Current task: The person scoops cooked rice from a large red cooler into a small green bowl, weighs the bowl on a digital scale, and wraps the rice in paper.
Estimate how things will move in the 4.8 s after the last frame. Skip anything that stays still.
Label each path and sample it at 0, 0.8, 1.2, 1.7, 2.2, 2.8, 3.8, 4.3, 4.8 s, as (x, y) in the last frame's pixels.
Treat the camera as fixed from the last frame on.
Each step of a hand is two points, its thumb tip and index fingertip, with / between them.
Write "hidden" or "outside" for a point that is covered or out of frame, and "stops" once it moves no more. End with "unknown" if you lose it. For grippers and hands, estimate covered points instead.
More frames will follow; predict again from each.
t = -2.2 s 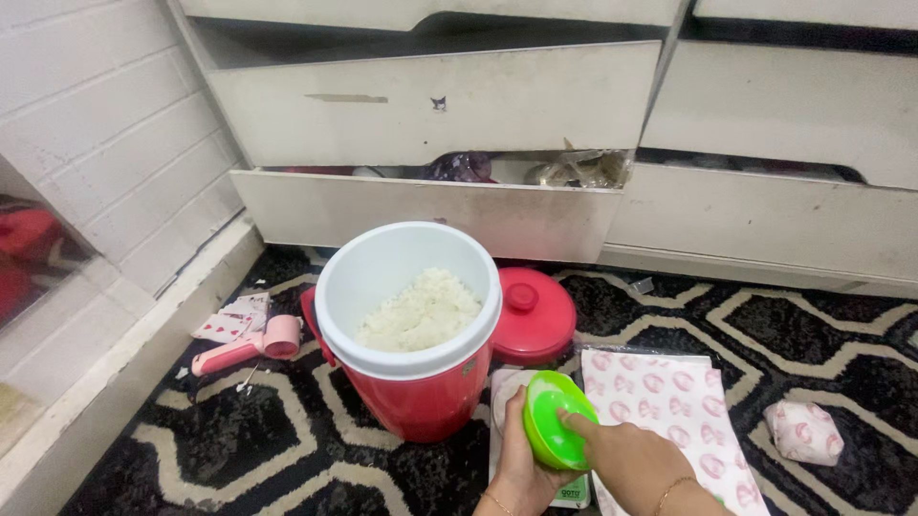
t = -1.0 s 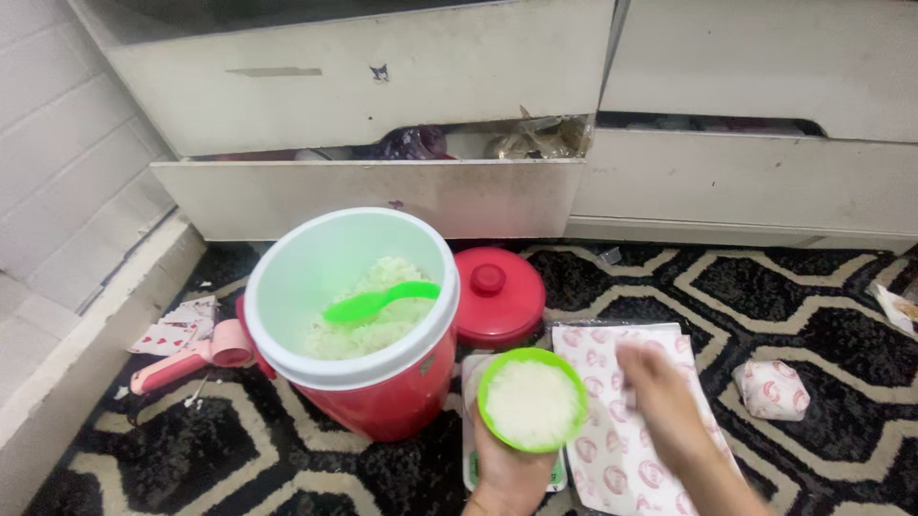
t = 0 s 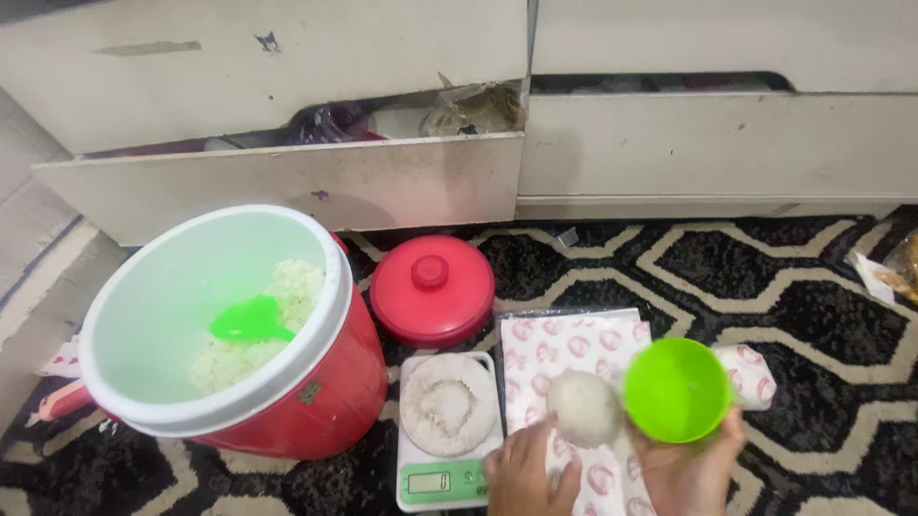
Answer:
small green bowl: (676, 390) (430, 386) stops
pink-printed wrapping paper: (577, 404) (577, 404) (598, 402) (604, 404) (594, 404) (589, 390) (590, 409) stops
left hand: (574, 477)/(554, 428) (564, 454)/(546, 414) (542, 440)/(544, 430) (538, 387)/(525, 368) (549, 405)/(530, 377) (616, 469)/(610, 415) (538, 405)/(537, 407) (561, 453)/(555, 415) (553, 410)/(555, 399)
right hand: (733, 406)/(686, 373) (641, 489)/(644, 471) (644, 509)/(651, 442) (688, 407)/(673, 425) (644, 363)/(650, 361) (604, 355)/(595, 336) (624, 451)/(605, 411) (625, 455)/(628, 419) (631, 425)/(635, 412)

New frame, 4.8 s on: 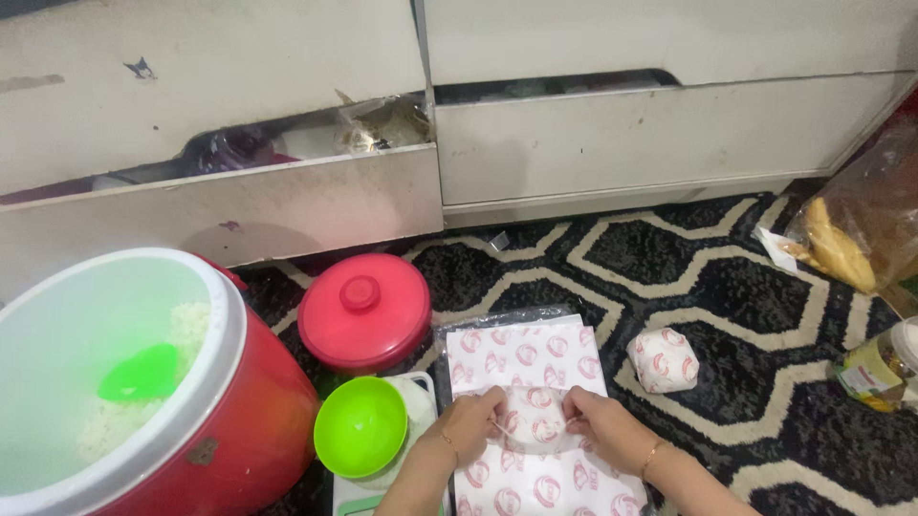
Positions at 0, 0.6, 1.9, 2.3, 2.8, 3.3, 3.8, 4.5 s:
green rice paddle: (142, 374) (142, 374) (142, 374) (142, 374) (142, 374) (142, 374) (142, 374) (193, 384)
large red cooler: (141, 393) (141, 393) (141, 393) (141, 393) (141, 393) (141, 393) (319, 383) (254, 413)
pink-printed wrapping paper: (535, 417) (534, 411) (557, 404) (734, 391) (748, 342) (704, 376) stops
left hand: (496, 428)/(496, 416) (486, 421)/(498, 375) (521, 423)/(532, 379) (652, 451)/(672, 386) (580, 421)/(560, 386) (582, 416)/(546, 385) (248, 300)/(219, 263) outside
right hand: (574, 430)/(576, 416) (578, 427)/(561, 381) (586, 393)/(552, 402) (742, 372)/(694, 363) (732, 327)/(768, 342) (746, 330)/(761, 335) (563, 331)/(571, 291) (213, 425)/(213, 414)

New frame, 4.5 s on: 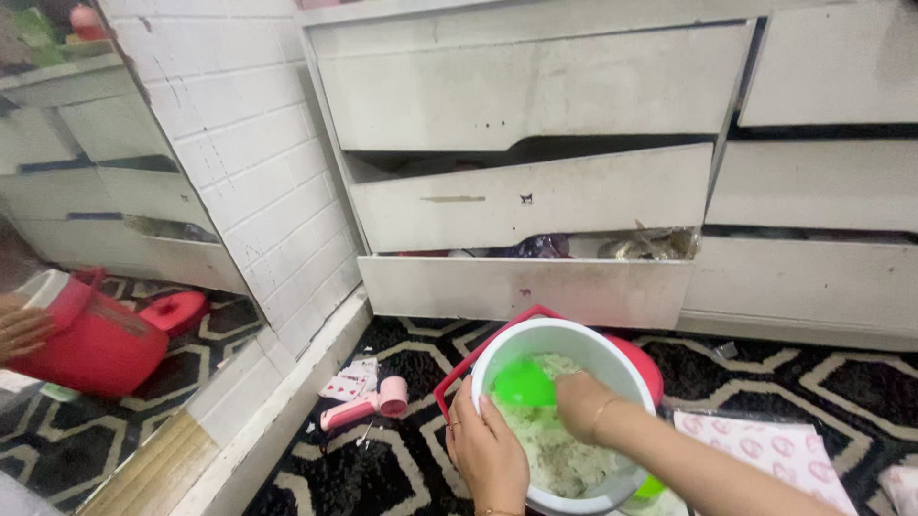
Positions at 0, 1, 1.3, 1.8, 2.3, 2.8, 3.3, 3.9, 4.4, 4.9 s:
green rice paddle: (528, 384) (526, 420) (550, 437) (611, 395) (655, 457) (625, 346) (593, 417) (556, 448) (549, 390) (669, 434)
large red cooler: (561, 416) (575, 428) (569, 422) (560, 412) (520, 393) (536, 399) (566, 419) (561, 417) (557, 409) (515, 398)
left hand: (482, 399)/(467, 378) (497, 406)/(483, 381) (489, 389)/(482, 368) (490, 379)/(483, 359) (458, 349)/(452, 339) (471, 370)/(461, 351) (496, 396)/(481, 372) (470, 396)/(476, 371) (476, 391)/(482, 374) (451, 368)/(441, 348)
right hand: (569, 407)/(560, 403) (555, 432)/(554, 431) (582, 448)/(579, 452) (652, 396)/(648, 408) (698, 477)/(680, 446) (655, 384)/(649, 352) (637, 425)/(638, 421) (589, 473)/(581, 472) (573, 401)/(568, 405) (703, 472)/(679, 442)

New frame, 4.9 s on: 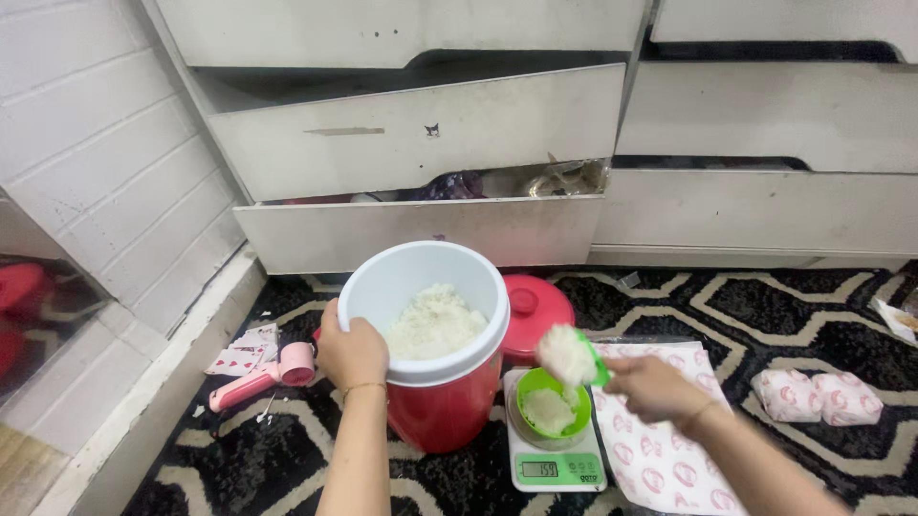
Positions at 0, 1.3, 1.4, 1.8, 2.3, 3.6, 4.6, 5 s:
green rice paddle: (581, 360) (573, 364) (568, 354) (490, 275) (412, 353) (399, 374) (545, 316) (509, 298)
large red cooler: (430, 343) (430, 339) (430, 340) (435, 348) (470, 381) (457, 369) (423, 345) (425, 347)
left hand: (353, 321)/(340, 300) (355, 320)/(340, 298) (353, 323)/(338, 299) (359, 354)/(337, 322) (385, 409)/(351, 375) (374, 386)/(353, 359) (344, 323)/(334, 309) (354, 350)/(326, 316)
right hand: (611, 389)/(590, 363) (594, 395)/(592, 375) (590, 383)/(586, 368) (518, 311)/(512, 286) (437, 365)/(441, 362) (423, 379)/(427, 372) (581, 331)/(584, 351) (550, 327)/(535, 333)

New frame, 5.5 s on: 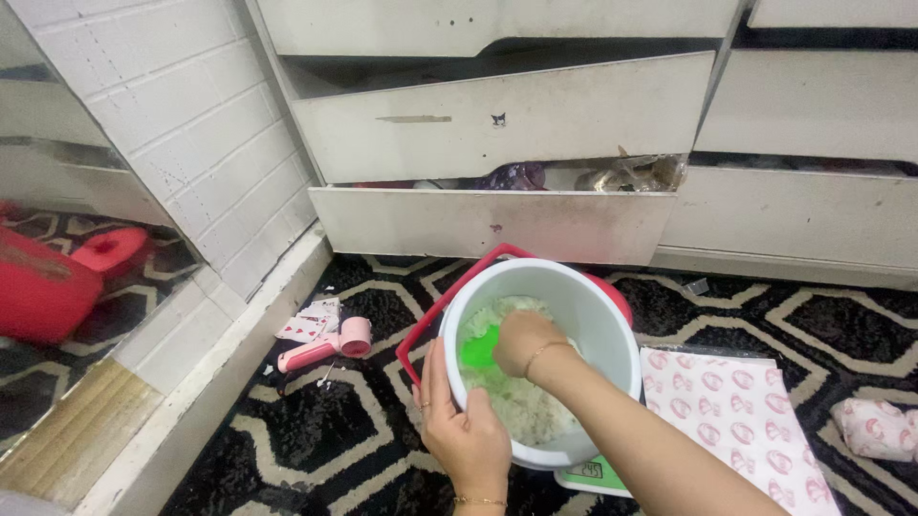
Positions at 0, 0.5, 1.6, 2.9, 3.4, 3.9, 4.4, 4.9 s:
small green bowl: (637, 411) (637, 411) (637, 411) (620, 405) (643, 426) (644, 432) (628, 437) (629, 429)
green rice paddle: (480, 348) (483, 344) (632, 389) (626, 383) (641, 415) (617, 429) (609, 444) (614, 432)
large red cooler: (541, 364) (541, 366) (479, 330) stops
molded white rice portion: (622, 409) (622, 409) (622, 409) (611, 407) (626, 426) (624, 433) (610, 431) (615, 429)
left hand: (473, 393)/(440, 341) (479, 392)/(446, 342) (550, 426)/(530, 434) (553, 404)/(570, 396) (556, 401)/(619, 387) (562, 405)/(618, 398) (559, 405)/(613, 403) (563, 396)/(613, 390)
right hand: (508, 350)/(514, 347) (511, 344)/(517, 342) (675, 415)/(673, 405) (649, 414)/(640, 413) (683, 447)/(671, 395) (664, 451)/(621, 411) (660, 470)/(614, 428) (657, 445)/(624, 420)

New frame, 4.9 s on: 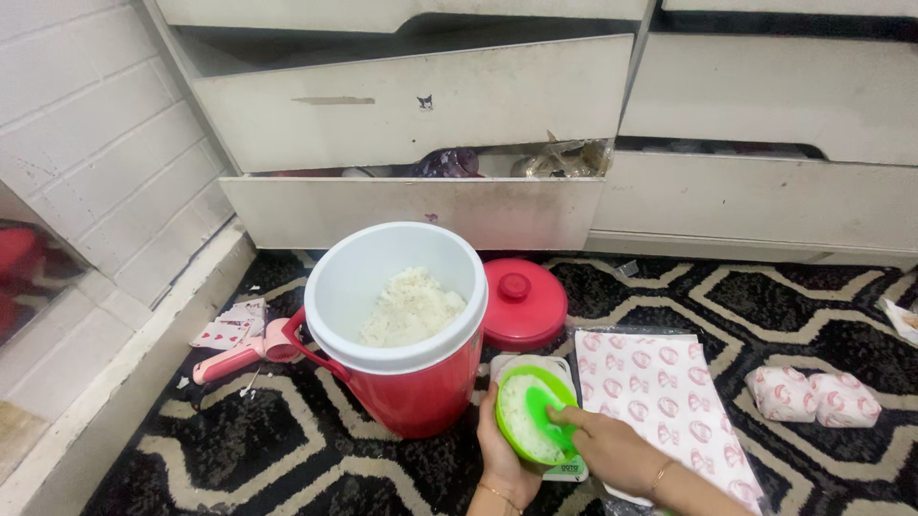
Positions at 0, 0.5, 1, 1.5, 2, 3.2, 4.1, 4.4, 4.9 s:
small green bowl: (538, 416) (519, 401) (519, 409) (666, 400) (705, 382) (508, 376) stops
green rice paddle: (549, 416) (515, 360) (404, 283) stops
molded white rice portion: (531, 416) (519, 402) (520, 406) (650, 401) stops
left hand: (488, 386)/(538, 376) (470, 393)/(512, 379) (486, 393)/(519, 379) (567, 430)/(559, 405) (601, 417)/(595, 390) (629, 462)/(612, 444) (640, 465)/(612, 447) (612, 440)/(611, 438) (608, 422)/(611, 412)
right hand: (580, 427)/(551, 404) (543, 361)/(535, 365) (552, 311)/(566, 333) (686, 389)/(664, 383) (705, 384)/(704, 372) (691, 457)/(693, 455) (685, 472)/(682, 457) (691, 439)/(694, 446) (722, 438)/(724, 441)

